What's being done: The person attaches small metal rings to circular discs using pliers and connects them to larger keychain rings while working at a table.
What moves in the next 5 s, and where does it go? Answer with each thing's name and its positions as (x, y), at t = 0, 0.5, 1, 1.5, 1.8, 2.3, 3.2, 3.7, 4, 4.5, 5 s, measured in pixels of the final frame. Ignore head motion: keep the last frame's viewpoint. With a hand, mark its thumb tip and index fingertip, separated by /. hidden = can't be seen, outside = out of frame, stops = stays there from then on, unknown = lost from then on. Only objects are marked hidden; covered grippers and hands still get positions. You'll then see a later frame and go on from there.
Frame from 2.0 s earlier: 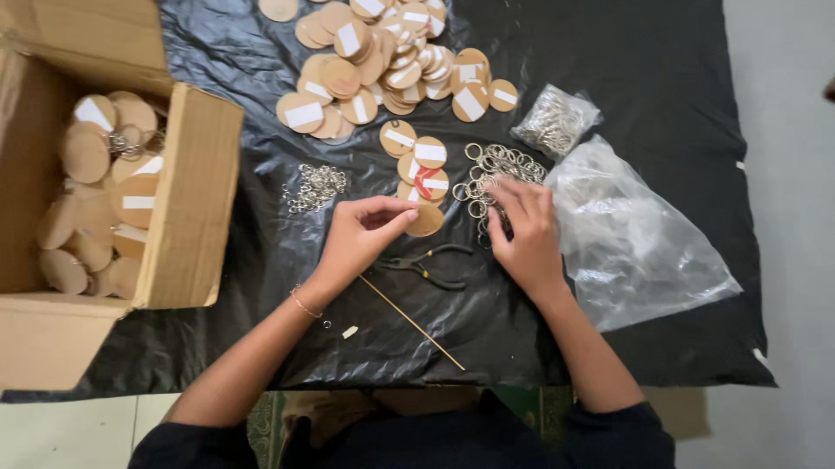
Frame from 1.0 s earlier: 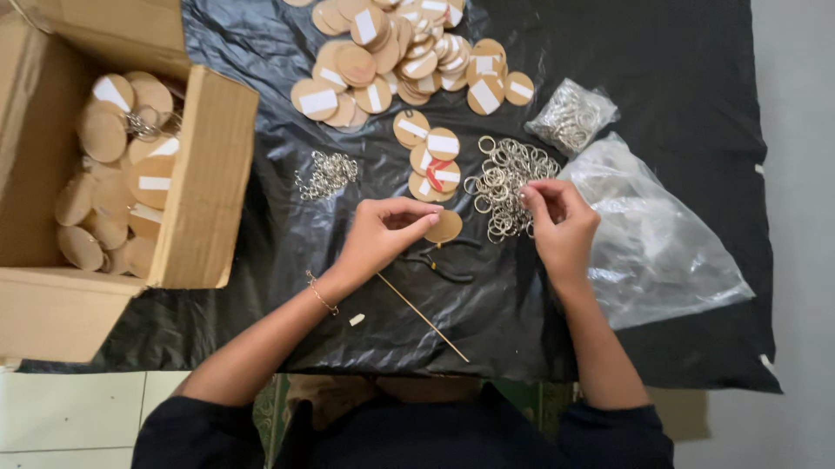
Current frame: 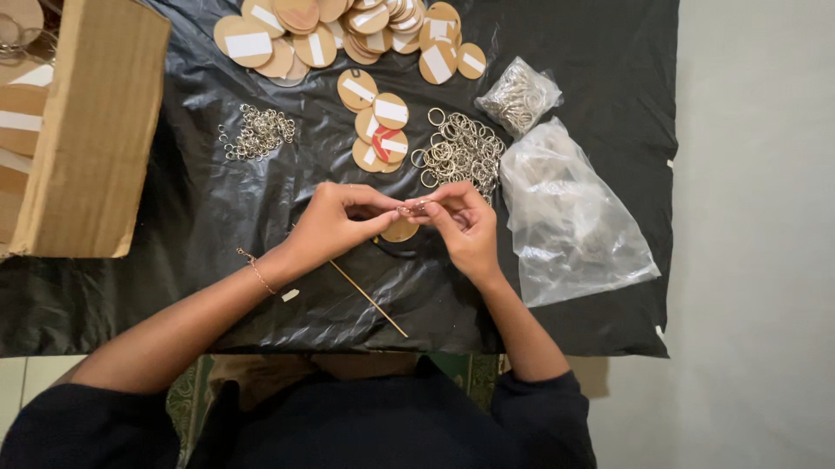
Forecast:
plain brown round disc: (398, 227) (402, 222) (397, 223) (395, 215) (398, 221) (395, 224) (390, 217) (375, 196) (359, 165) (357, 159) (380, 181)
metal key ring with chain: (417, 208) (421, 202) (416, 209) (390, 216) (392, 220) (393, 225) hidden hidden (360, 171) (363, 166) (380, 186)
black and yellow pliers: (380, 241) (380, 241) (380, 241) (380, 241) (380, 241) (380, 241) (380, 241) (380, 241) (383, 225) (424, 192) (427, 169)
left hand: (396, 218)/(403, 203) (403, 214)/(409, 200) (397, 208)/(402, 197) (393, 200)/(400, 189) (398, 208)/(407, 200) (400, 212)/(408, 208) (405, 224)/(404, 220) (390, 196)/(390, 184) (365, 157)/(361, 145) (358, 148)/(354, 136) (380, 175)/(375, 157)
right hand: (427, 203)/(429, 196) (433, 200)/(436, 191) (428, 204)/(429, 196) (411, 212)/(413, 204) (411, 207)/(410, 203) (409, 209)/(409, 208) (408, 215)/(413, 220) (398, 230)/(408, 215) (392, 243)/(402, 232) (427, 214)/(422, 251) (428, 206)/(415, 187)

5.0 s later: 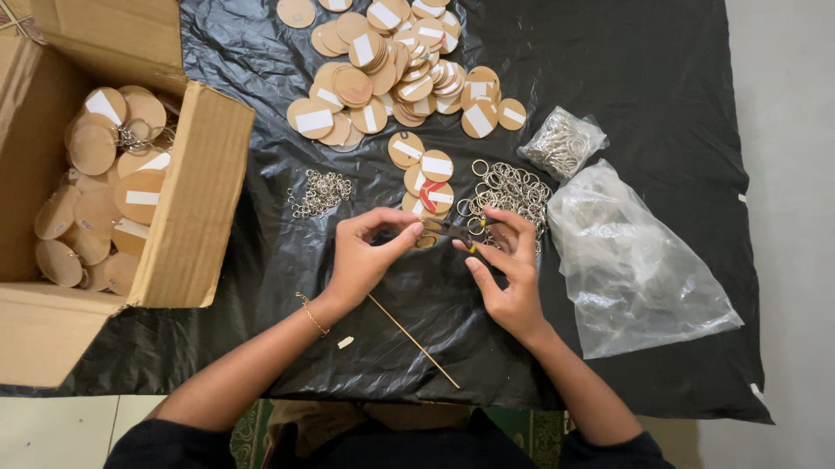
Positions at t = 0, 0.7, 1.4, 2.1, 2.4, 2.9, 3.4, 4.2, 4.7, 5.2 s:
plain brown round disc: (424, 234) (430, 238) (427, 235) (432, 235) (433, 233) (430, 229) (415, 218) (67, 200) (110, 254) (123, 263)
metal key ring with chain: (424, 240) (426, 242) (427, 237) (426, 238) (428, 237) (425, 236) (413, 229) (49, 168) (104, 244) hidden
black and yellow pliers: (459, 234) (459, 233) (460, 236) (461, 240) (462, 239) (460, 237) (417, 292) (398, 309) (394, 308) (404, 304)
left hand: (424, 229)/(419, 213) (426, 234)/(421, 217) (425, 234)/(421, 222) (425, 235)/(423, 223) (425, 236)/(423, 224) (423, 232)/(419, 222) (413, 219)/(408, 207) (70, 196)/(55, 190) (74, 243)/(83, 242) (270, 204)/(268, 199)
right hand: (471, 257)/(457, 239) (468, 255)/(462, 238) (467, 253)/(472, 238) (468, 254)/(476, 245) (470, 254)/(477, 245) (468, 251)/(474, 241) (430, 302)/(433, 292) (419, 313)/(425, 309) stops

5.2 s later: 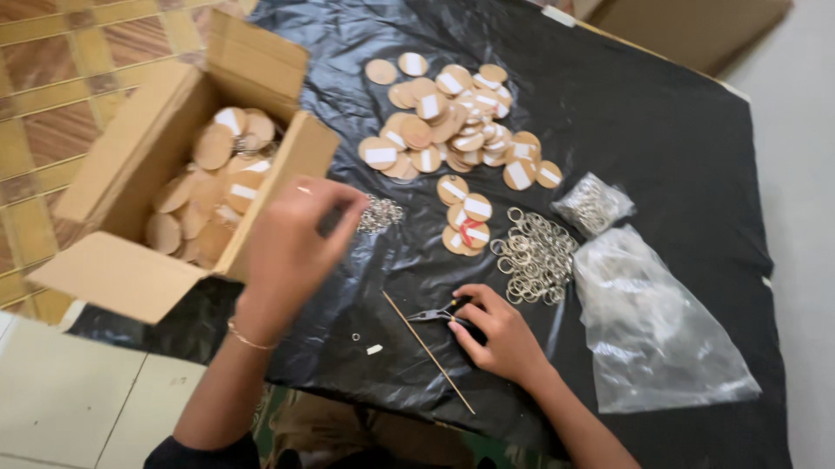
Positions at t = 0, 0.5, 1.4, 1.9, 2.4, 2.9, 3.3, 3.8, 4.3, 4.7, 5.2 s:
brown disc with red mark: (475, 234) (476, 234) (466, 253) (466, 253) (466, 253) (466, 253) (466, 253) (466, 253) (466, 253) (468, 255) (465, 262)
small metal jump ring: hidden hidden hidden hidden hidden (478, 285) (475, 287) (479, 284) (480, 277) (485, 279) (497, 276)
left hand: (358, 204)/(356, 199) (471, 254)/(486, 244) (387, 227)/(391, 192) (350, 218)/(360, 195) (371, 204)/(381, 181) (476, 293)/(480, 268) (473, 287)/(472, 264) (474, 285)/(475, 264) (476, 277)/(473, 251) (477, 273)/(476, 243) (465, 280)/(466, 245)
right hand: (453, 323)/(459, 321) (454, 325)/(454, 313) (454, 322)/(452, 313) (454, 320)/(452, 311) (453, 320)/(454, 313) (476, 292)/(476, 292) (474, 293)/(473, 291) (478, 291)/(476, 287) (479, 282)/(483, 277) (484, 281)/(489, 278) (499, 279)/(505, 277)

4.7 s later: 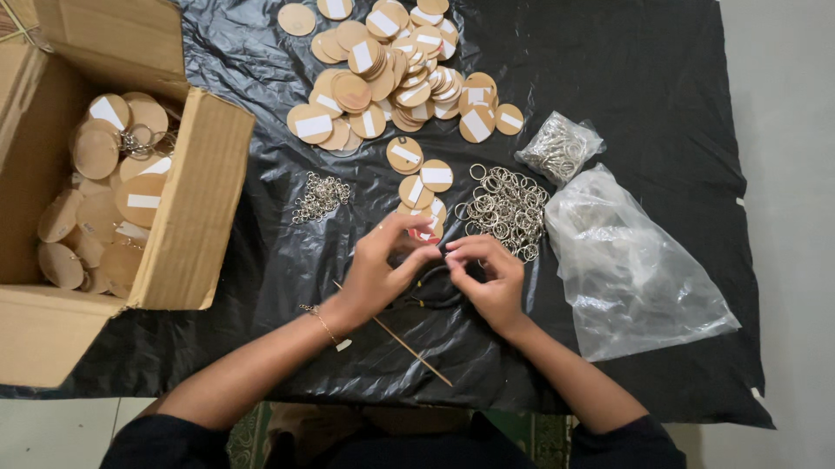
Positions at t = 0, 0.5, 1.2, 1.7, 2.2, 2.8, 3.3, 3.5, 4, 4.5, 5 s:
brown disc with red mark: (424, 232) (425, 236) (435, 253) (433, 256) (431, 259) (432, 260) (433, 263) (434, 263) (435, 262) (436, 261) (420, 256)
small metal jump ring: (446, 255) (460, 247) (455, 251) (452, 255) (449, 258) (448, 259) (445, 264) (444, 264) (439, 268) (437, 268) (427, 260)
left hand: (436, 252)/(430, 218) (427, 257)/(422, 219) (440, 259)/(444, 241) (440, 260)/(445, 241) (437, 263)/(446, 243) (439, 265)/(452, 248) (439, 262)/(446, 258) (439, 262)/(445, 260) (437, 273)/(435, 268) (435, 272)/(431, 267) (431, 267)/(423, 260)
right hand: (446, 257)/(451, 254) (464, 250)/(469, 247) (459, 255)/(462, 247) (457, 258)/(458, 251) (451, 264)/(454, 257) (448, 269)/(454, 250) (445, 268)/(451, 260) (443, 268)/(447, 267) (442, 269)/(445, 270) (441, 268)/(443, 268) (522, 224)/(532, 218)

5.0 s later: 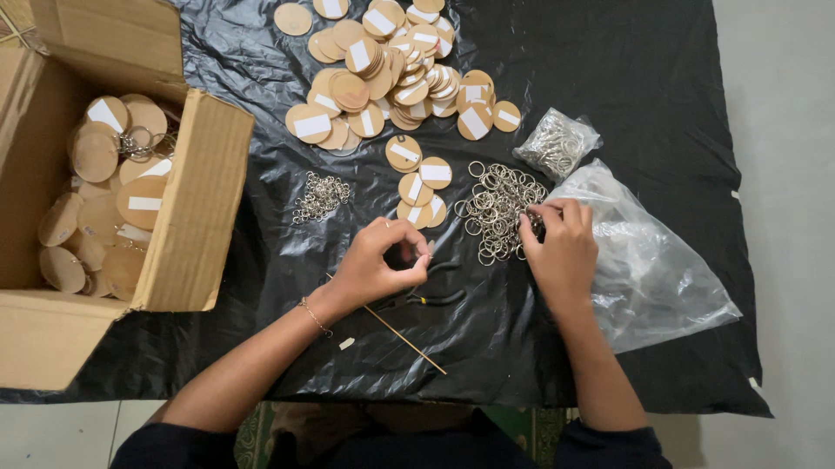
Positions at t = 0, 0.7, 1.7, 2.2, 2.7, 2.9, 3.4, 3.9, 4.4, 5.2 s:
black and yellow pliers: (411, 297) (411, 297) (411, 297) (411, 297) (417, 295) (418, 295) (443, 273) (462, 236) stops
brown disc with red mark: (423, 251) (433, 252) (435, 250) (423, 244) (409, 227) (407, 224) (408, 223) (417, 237) stops
small metal jump ring: (429, 255) (438, 252) (445, 255) (430, 240) (413, 215) (411, 210) (414, 208) (426, 229) (430, 233) (429, 237)
metal key ring with chain: (532, 216) (497, 231) (464, 255) (428, 249) (415, 224) (415, 218) (414, 216) hidden hidden hidden
left hand: (433, 262)/(426, 256) (439, 256)/(435, 254) (441, 260)/(438, 256) (430, 246)/(426, 242) (415, 220)/(416, 221) (412, 213)/(415, 215) (412, 210)/(413, 212) (420, 230)/(418, 229) (425, 235)/(422, 231) (425, 238)/(424, 235)
right hand: (523, 218)/(533, 212) (509, 226)/(504, 224) (482, 248)/(476, 244) (454, 259)/(452, 250) (430, 302)/(437, 289) (433, 301)/(444, 290) (458, 283)/(452, 297) (472, 252)/(460, 249) (470, 252)/(465, 251) (468, 254)/(466, 253)

